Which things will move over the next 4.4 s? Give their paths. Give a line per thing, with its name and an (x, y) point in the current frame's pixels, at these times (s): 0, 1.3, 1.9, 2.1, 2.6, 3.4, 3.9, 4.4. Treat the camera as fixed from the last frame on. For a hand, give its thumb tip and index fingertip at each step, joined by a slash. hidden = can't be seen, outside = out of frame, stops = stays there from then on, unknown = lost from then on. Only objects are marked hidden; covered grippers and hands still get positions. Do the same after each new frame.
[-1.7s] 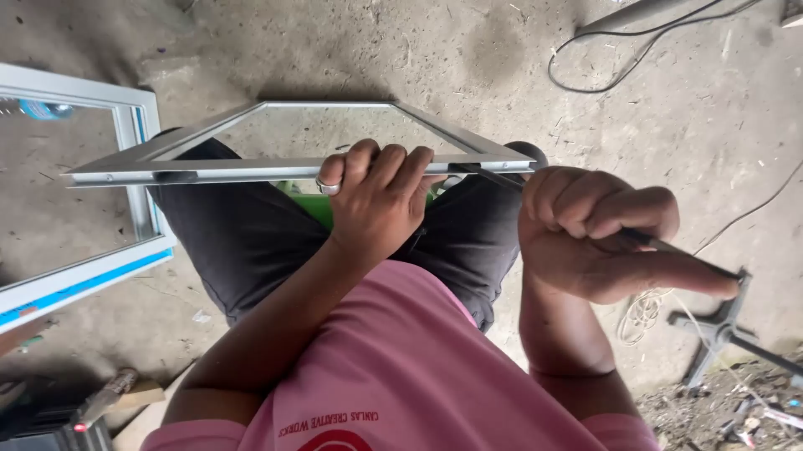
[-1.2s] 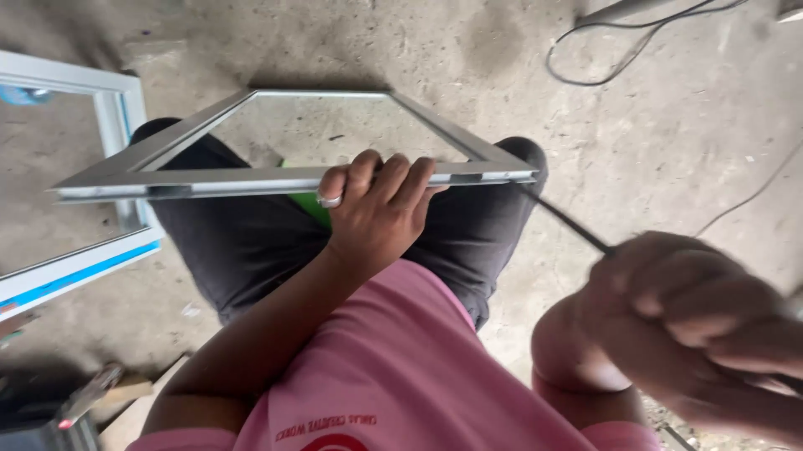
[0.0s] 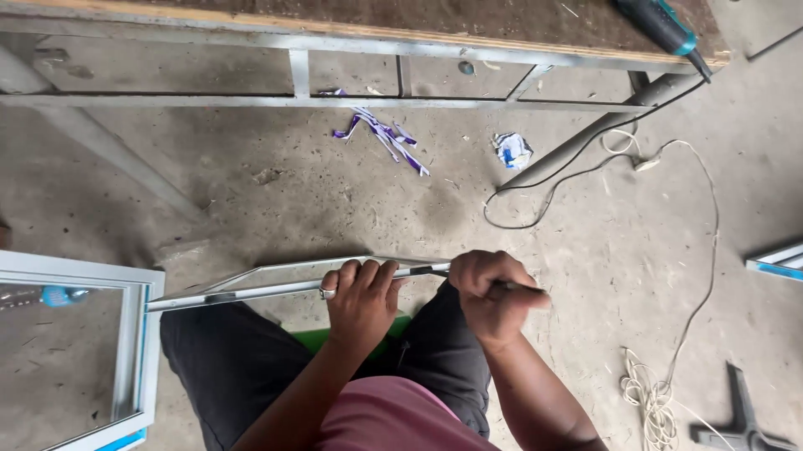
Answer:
small aluminum-framed glass window sash: (311, 278) (317, 258) (312, 280) (305, 274) (306, 273) (310, 269) (304, 265) (297, 274)
long dark metal file: (489, 283) (591, 309) (531, 273) (507, 255) (492, 218) (491, 216) (469, 213) (467, 244)
left hand: (404, 279)/(392, 266) (391, 260)/(380, 252) (394, 278)/(376, 277) (390, 274)/(379, 271) (397, 270)/(382, 268) (393, 270)/(376, 268) (392, 267)/(379, 261) (389, 267)/(381, 263)
right hand: (558, 298)/(480, 295) (624, 292)/(595, 300) (587, 288)/(523, 282) (561, 267)/(504, 264) (545, 215)/(509, 212) (537, 214)/(491, 219) (496, 206)/(463, 218) (491, 243)/(449, 263)

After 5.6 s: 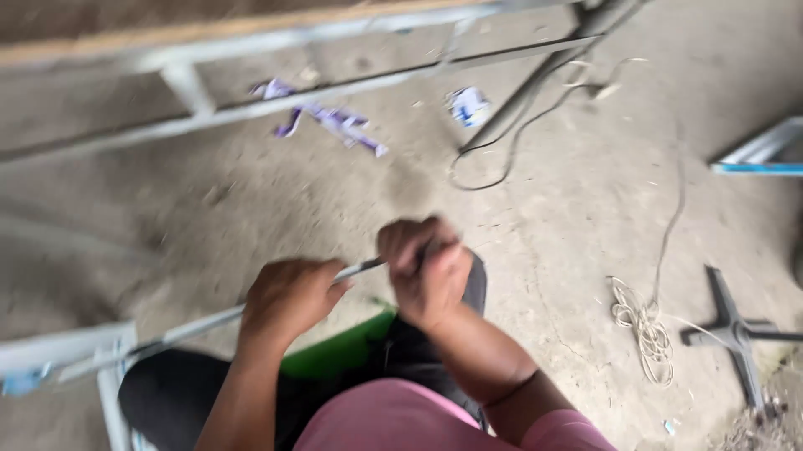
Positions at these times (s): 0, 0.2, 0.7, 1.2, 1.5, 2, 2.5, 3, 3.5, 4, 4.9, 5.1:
small aluminum-framed glass window sash: (243, 313) (243, 308) (254, 302) (253, 301) (258, 302) (257, 303) (242, 313) (247, 316) (257, 300) (247, 303) (245, 307) (244, 313)
long dark metal file: (414, 252) (412, 248) (395, 231) (388, 222) (382, 225) (400, 229) (406, 243) (410, 248) (432, 216) (423, 226) (425, 211) (411, 227)
left hand: (349, 283)/(336, 281) (350, 281)/(332, 275) (348, 278)/(334, 268) (348, 275)/(334, 265) (350, 277)/(333, 268) (349, 275)/(337, 258) (351, 278)/(339, 270) (354, 277)/(341, 273) (353, 280)/(346, 271) (348, 277)/(343, 272) stops
right hand: (439, 240)/(404, 259) (430, 235)/(398, 248) (402, 228)/(377, 243) (402, 228)/(370, 232) (399, 211)/(346, 243) (411, 224)/(366, 241) (421, 236)/(400, 249) (441, 232)/(399, 241) (457, 200)/(411, 219) (464, 209)/(409, 219) (462, 200)/(404, 215) (441, 219)/(391, 229)

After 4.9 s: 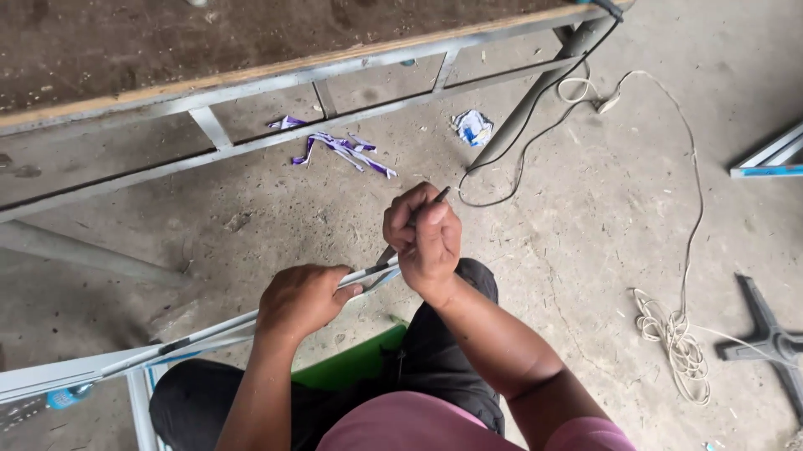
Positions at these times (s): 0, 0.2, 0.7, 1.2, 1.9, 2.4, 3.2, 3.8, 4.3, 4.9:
small aluminum-framed glass window sash: (257, 324) (257, 330) (261, 324) (258, 322) (256, 328) (251, 336) (267, 330) (264, 322) (265, 323) (276, 324)
long dark metal file: (413, 223) (402, 239) (397, 231) (401, 228) (415, 239) (394, 251) (402, 248) (406, 245) (412, 240) (395, 229)
right hand: (444, 211)/(396, 228) (427, 229)/(386, 242) (425, 217)/(383, 233) (420, 217)/(386, 237) (441, 229)/(405, 241) (412, 233)/(382, 246) (424, 228)/(386, 244) (446, 232)/(399, 242) (464, 224)/(416, 232) (431, 208)/(401, 227)

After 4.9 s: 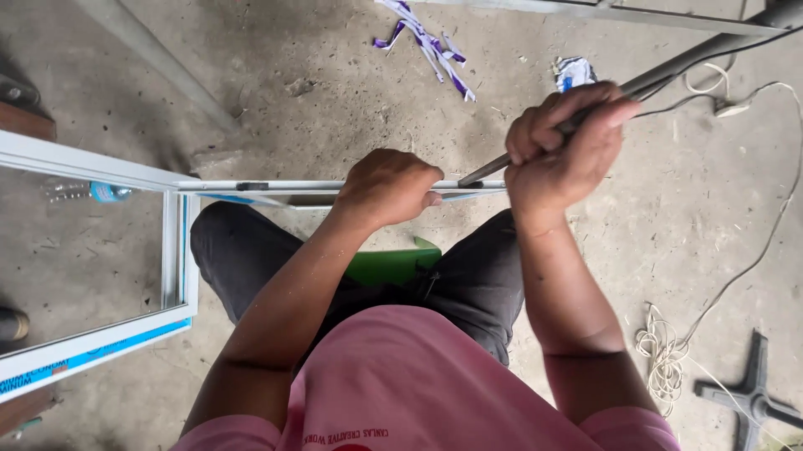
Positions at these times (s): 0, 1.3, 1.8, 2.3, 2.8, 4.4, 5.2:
small aluminum-framed glass window sash: (345, 194) (337, 195) (347, 188) (341, 199) (347, 193) (353, 222) (353, 211)
long dark metal file: (555, 134) (560, 147) (579, 144) (539, 148) (557, 145) (665, 217) (585, 244)
left hand: (435, 202)/(420, 194) (433, 197)/(420, 189) (432, 196)/(418, 189) (435, 197)/(426, 189) (434, 195)/(427, 184) (458, 249)/(421, 236) (460, 244)/(428, 228)
right hand: (625, 121)/(557, 135) (627, 134)/(561, 136) (639, 141)/(572, 140) (599, 134)/(535, 138) (623, 138)/(555, 138) (741, 262)/(699, 210) (669, 286)/(586, 262)

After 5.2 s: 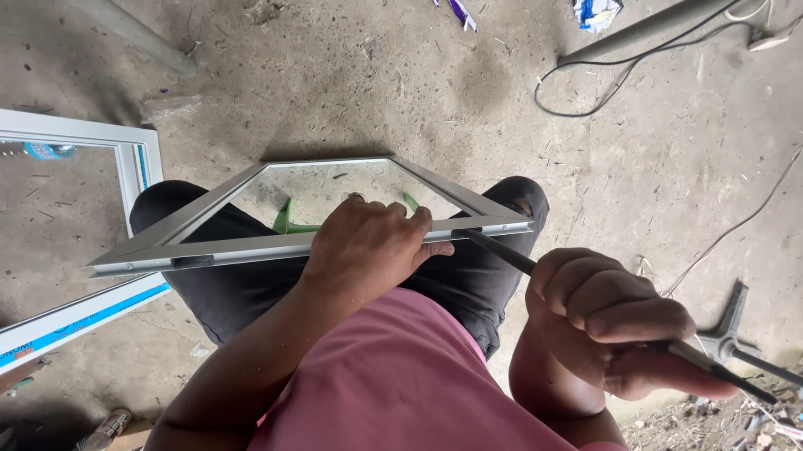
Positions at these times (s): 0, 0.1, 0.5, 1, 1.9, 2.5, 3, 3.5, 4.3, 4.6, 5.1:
small aluminum-framed glass window sash: (320, 207) (319, 200) (304, 188) (310, 195) (310, 192) (302, 196) (303, 195) (307, 195) (307, 187) (302, 189) (313, 187)
long dark metal file: (609, 309) (618, 307) (613, 241) (554, 206) (730, 275) (542, 211) (597, 216) (588, 195) (578, 195) (588, 214) (608, 200)
left hand: (449, 247)/(412, 224) (450, 240)/(410, 222) (449, 210)/(410, 192) (438, 203)/(412, 187) (441, 202)/(407, 185) (451, 205)/(409, 192) (450, 207)/(412, 194) (454, 205)/(414, 188) (449, 202)/(404, 182) (451, 202)/(406, 182) (454, 203)/(406, 188)
right hand: (723, 399)/(607, 334) (716, 388)/(613, 327) (695, 291)/(590, 251) (615, 230)/(522, 213) outside/(684, 258) (579, 228)/(523, 197) (651, 220)/(570, 200) (622, 181)/(545, 185) (649, 212)/(574, 197) (644, 215)/(564, 202) (678, 218)/(607, 195)

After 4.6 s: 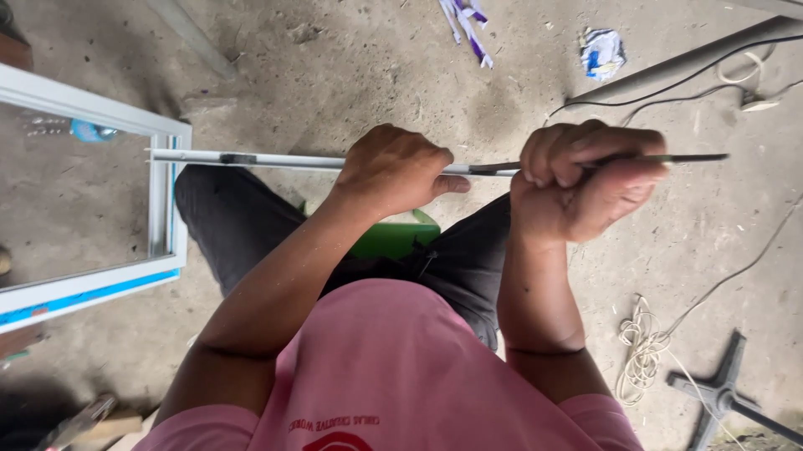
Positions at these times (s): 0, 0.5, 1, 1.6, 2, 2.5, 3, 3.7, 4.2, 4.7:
small aluminum-framed glass window sash: (341, 164) (350, 164) (345, 163) (347, 168) (344, 166) (346, 171) (352, 179) (353, 72) (366, 106) (368, 112)
long dark metal file: (596, 163) (612, 153) (613, 144) (584, 180) (607, 170) (590, 165) (695, 206) (525, 336) (633, 229) (552, 225)
left hand: (472, 188)/(433, 169) (475, 189)/(432, 174) (470, 186)/(429, 172) (472, 195)/(433, 179) (470, 192)/(434, 177) (468, 202)/(427, 189) (461, 216)/(431, 200) (457, 101)/(447, 83) (428, 152)/(432, 141) (433, 161)/(433, 152)
right hand: (641, 162)/(576, 153) (668, 165)/(612, 150) (682, 152)/(604, 145) (639, 189)/(581, 176) (685, 192)/(654, 149) (676, 196)/(680, 142) (749, 185)/(724, 165) (525, 322)/(519, 336) (655, 243)/(619, 254) (546, 247)/(536, 268)

